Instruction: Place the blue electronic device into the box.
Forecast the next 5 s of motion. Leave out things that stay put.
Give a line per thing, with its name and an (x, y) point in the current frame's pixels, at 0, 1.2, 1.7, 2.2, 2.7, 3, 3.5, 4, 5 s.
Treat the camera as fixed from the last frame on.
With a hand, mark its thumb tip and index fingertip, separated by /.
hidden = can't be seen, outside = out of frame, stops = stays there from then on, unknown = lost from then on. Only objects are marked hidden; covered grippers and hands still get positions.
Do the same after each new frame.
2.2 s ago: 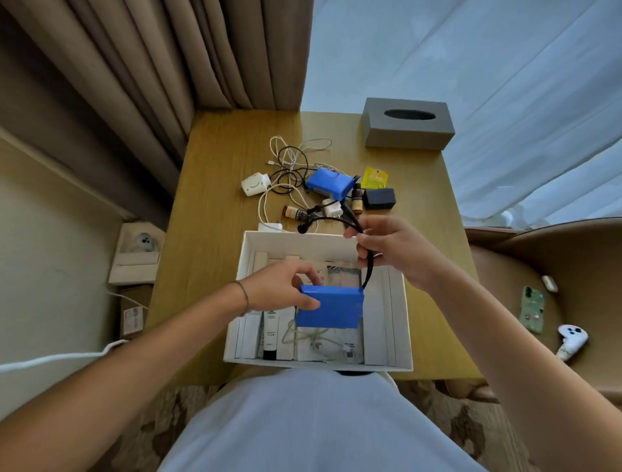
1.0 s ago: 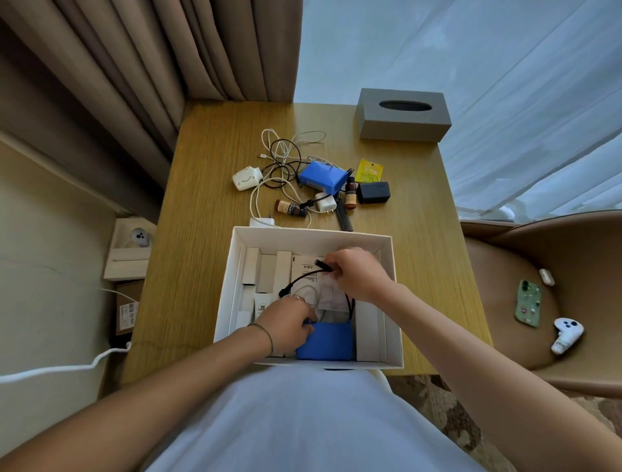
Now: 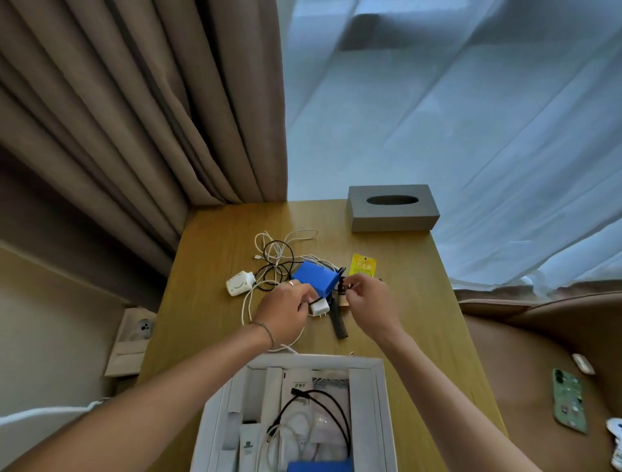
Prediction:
blue battery pack with grey label: (316, 277) (308, 263) (293, 300) (283, 346) (290, 368) (309, 396) (308, 389) (312, 385) (316, 383)
left hand: (304, 299)/(315, 296) (319, 282)/(309, 245) (316, 326)/(293, 276) (280, 373)/(282, 331) (272, 384)/(279, 351) (277, 408)/(280, 386) (280, 419)/(268, 440) (297, 407)/(299, 427) (308, 438)/(302, 433)
right hand: (350, 288)/(344, 280) (345, 278)/(338, 271) (286, 307)/(283, 291) (296, 360)/(274, 331) (309, 356)/(298, 374) (310, 400)/(312, 389) (319, 390)/(323, 374) (326, 397)/(329, 379) (328, 403)/(319, 398)

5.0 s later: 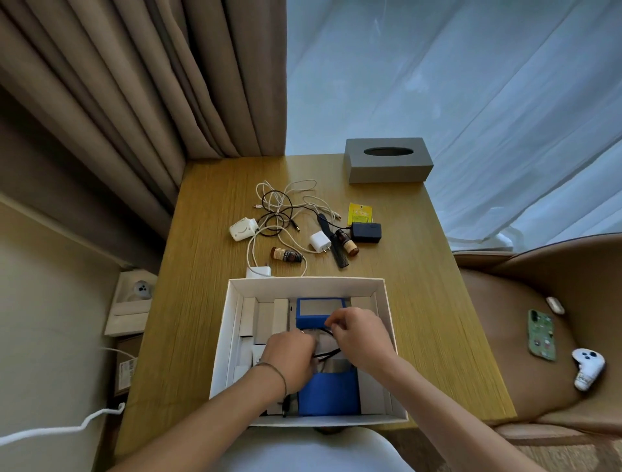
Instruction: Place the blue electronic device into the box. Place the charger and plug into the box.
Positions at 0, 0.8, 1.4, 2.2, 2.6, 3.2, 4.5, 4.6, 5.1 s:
small white charger: (320, 241) (320, 241) (312, 237) (321, 224) (307, 245) (260, 313) hidden hidden (261, 328)
small brown bottle: (286, 255) (286, 255) (289, 254) (290, 252) (275, 236) (225, 276) (285, 340) (294, 347) (335, 357)
left hand: (316, 353)/(309, 352) (288, 244)/(293, 240) (281, 249)/(286, 245) (289, 252)/(297, 241) (275, 233)/(275, 218) (226, 273)/(219, 255) (297, 336)/(291, 316) (305, 345)/(302, 323) (334, 368)/(335, 350)
right hand: (333, 321)/(325, 319) (328, 224)/(318, 223) (311, 230)/(320, 232) (325, 215)/(306, 219) (309, 233)/(294, 244) (251, 320)/(260, 301) (310, 308)/(300, 304) (317, 310)/(307, 305) (339, 300)/(326, 296)

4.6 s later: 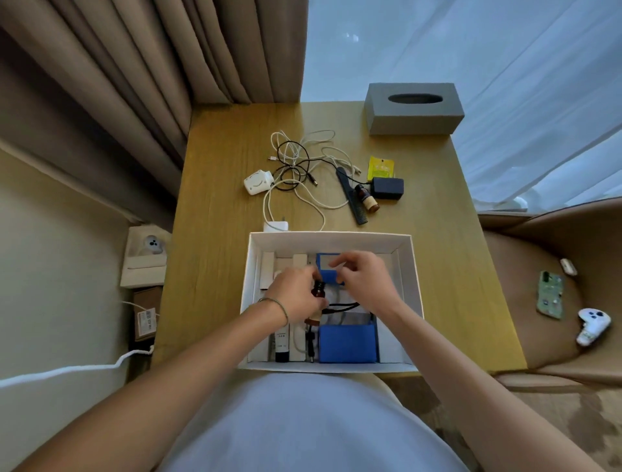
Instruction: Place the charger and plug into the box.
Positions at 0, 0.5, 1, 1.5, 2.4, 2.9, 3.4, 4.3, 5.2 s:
small brown bottle: (316, 302) (356, 313) (346, 319) stops
small brown bottle: (366, 199) (366, 199) (366, 199) (364, 190) (412, 157) (425, 175) (432, 172) (356, 282) (315, 321)
yellow packet: (381, 168) (381, 168) (381, 168) (381, 168) (381, 168) (390, 173) (391, 146) (317, 213) (288, 257)
left hand: (328, 300)/(325, 279) (356, 323)/(357, 306) (352, 280)/(354, 280) (349, 208)/(354, 211) (371, 164)/(383, 163) (397, 176)/(387, 158) (399, 139)/(392, 138) (319, 205)/(316, 206) (284, 247)/(282, 245)
right hand: (341, 266)/(331, 262) (364, 257)/(352, 253) (368, 240)/(355, 236) (378, 192)/(373, 191) (411, 161)/(430, 165) (423, 174)/(433, 158) (425, 167)/(423, 160) (343, 266)/(337, 258) (307, 304)/(314, 294)

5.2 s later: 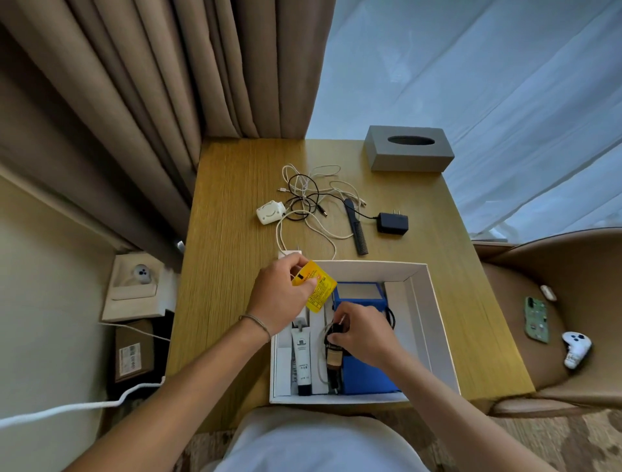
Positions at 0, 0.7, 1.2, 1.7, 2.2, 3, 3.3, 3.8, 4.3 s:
small brown bottle: (334, 350) (329, 362) stops
yellow packet: (316, 285) (342, 315) (355, 326) (342, 325) stops
black comb: (355, 226) (355, 226) (355, 226) (355, 226) (357, 224) (352, 220) (352, 225) (354, 251) (344, 321)
large white charger: (290, 254) (290, 254) (290, 254) (290, 254) (290, 254) (288, 262) (289, 262) (291, 258) (271, 262)
left hand: (313, 276)/(311, 274) (340, 309)/(338, 303) (357, 313)/(348, 303) (355, 259)/(359, 253) (308, 227)/(316, 227) (308, 257)/(272, 250) (307, 262)/(276, 250) (301, 270)/(284, 253) (281, 248)/(263, 252)
right hand: (328, 333)/(335, 322) (374, 308)/(367, 305) (389, 301)/(383, 296) (384, 235)/(378, 234) (360, 235)/(367, 233) (347, 230)/(356, 233) (346, 234)/(356, 240) (349, 260)/(358, 270) (342, 330)/(363, 339)

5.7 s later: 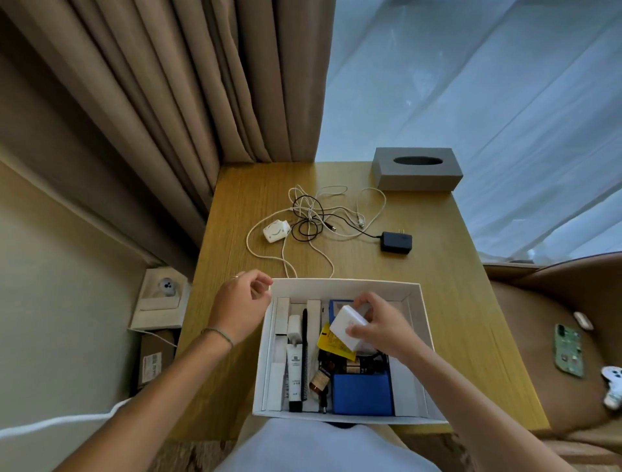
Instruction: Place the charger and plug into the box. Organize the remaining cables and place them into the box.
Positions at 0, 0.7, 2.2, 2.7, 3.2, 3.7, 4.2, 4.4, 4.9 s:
large white charger: (351, 327) (358, 338) stops
rounded white plug: (277, 231) (277, 231) (342, 222) (393, 316) stops
black power adapter with cable: (396, 242) (396, 242) (389, 242) (386, 246) (383, 249) (377, 250) (324, 285) (305, 282) (294, 240)
left hand: (269, 289)/(272, 284) (286, 254)/(292, 255) (358, 225)/(347, 212) (411, 316)/(396, 298) (405, 314)/(392, 299) (357, 220)/(370, 228) (344, 215)/(350, 244) (310, 209)/(315, 233) (278, 203)/(285, 189)
right hand: (348, 327)/(352, 306) (351, 282)/(344, 286) (398, 231)/(390, 231) (396, 246)/(391, 225) (383, 252)/(389, 241) (375, 249)/(382, 232) (365, 228)/(353, 192) (335, 226)/(329, 226) (333, 227)/(326, 231)

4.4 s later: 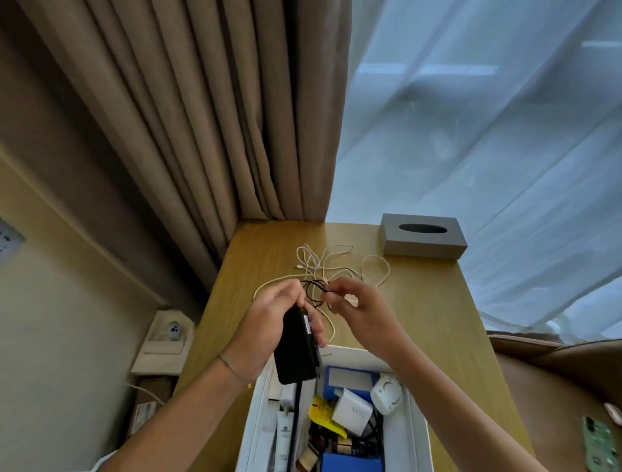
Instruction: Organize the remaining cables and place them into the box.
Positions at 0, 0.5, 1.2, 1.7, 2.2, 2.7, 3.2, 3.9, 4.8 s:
black power adapter with cable: (295, 348) (282, 306) (276, 325) (297, 298) (284, 324) (304, 285) (318, 315) (302, 340) (306, 349)
left hand: (301, 283)/(303, 306) (271, 277)/(280, 264) (283, 314)/(281, 279) (272, 281)/(281, 264) (285, 306)/(281, 277) (295, 271)/(287, 247) (303, 292)/(311, 261) (293, 315)/(302, 287) (312, 323)/(312, 305)
right hand: (325, 297)/(320, 297) (325, 297)/(317, 301) (294, 336)/(294, 347) (292, 326)/(289, 345) (315, 305)/(314, 313) (272, 350)/(265, 367) (336, 293)/(330, 300) (338, 301)/(337, 318) (311, 339)/(325, 343)

